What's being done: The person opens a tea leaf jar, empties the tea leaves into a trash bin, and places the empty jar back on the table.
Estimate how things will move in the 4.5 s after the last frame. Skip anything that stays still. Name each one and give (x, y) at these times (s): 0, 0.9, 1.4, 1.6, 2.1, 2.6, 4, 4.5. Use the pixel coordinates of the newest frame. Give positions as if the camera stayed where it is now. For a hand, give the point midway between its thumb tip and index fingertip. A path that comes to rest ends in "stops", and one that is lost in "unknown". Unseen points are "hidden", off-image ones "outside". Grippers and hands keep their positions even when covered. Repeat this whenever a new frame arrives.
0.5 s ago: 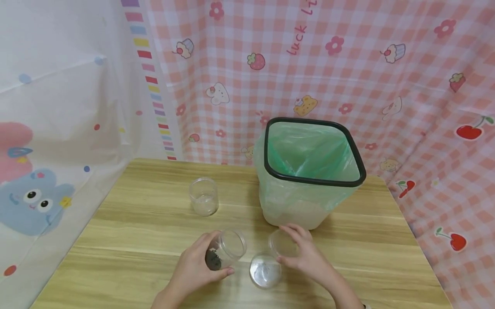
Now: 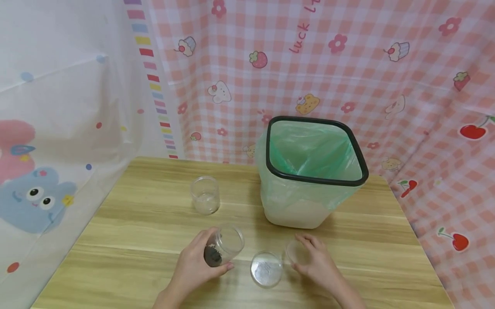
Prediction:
clear plastic tea jar: (223, 246) (221, 248) (220, 246) (219, 243) (216, 240) (219, 244) (217, 216) (225, 192)
left hand: (226, 243) (225, 245) (224, 244) (222, 243) (219, 240) (221, 239) (221, 214) (227, 190)
right hand: (290, 245) (290, 255) (290, 256) (291, 254) (308, 248) (354, 199) (352, 168) (352, 170)

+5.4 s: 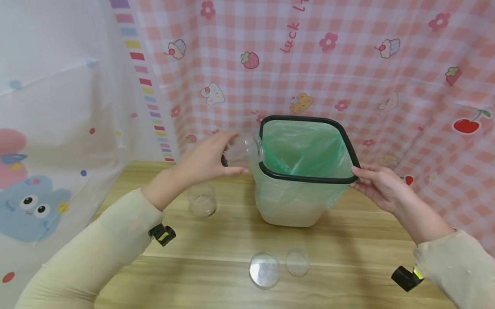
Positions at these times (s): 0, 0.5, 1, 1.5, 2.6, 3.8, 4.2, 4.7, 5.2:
clear plastic tea jar: (242, 151) (254, 131) (262, 125) (268, 137) (273, 126) (278, 120) (277, 123) (277, 125) (277, 128)
left hand: (242, 152) (256, 131) (258, 129) (261, 139) (266, 127) (269, 122) (269, 124) (270, 125) (273, 128)

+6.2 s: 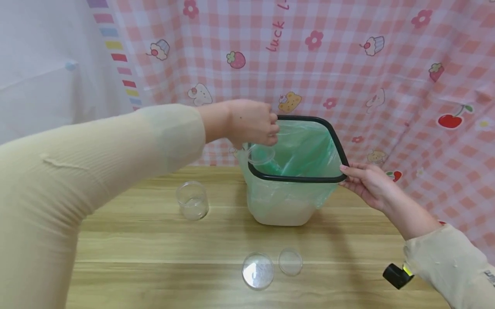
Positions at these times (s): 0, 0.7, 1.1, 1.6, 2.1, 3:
clear plastic tea jar: (260, 146) (263, 152) (262, 153) (262, 152) (260, 151) (228, 177)
left hand: (256, 143) (264, 147) (262, 149) (261, 153) (258, 150) (230, 174)

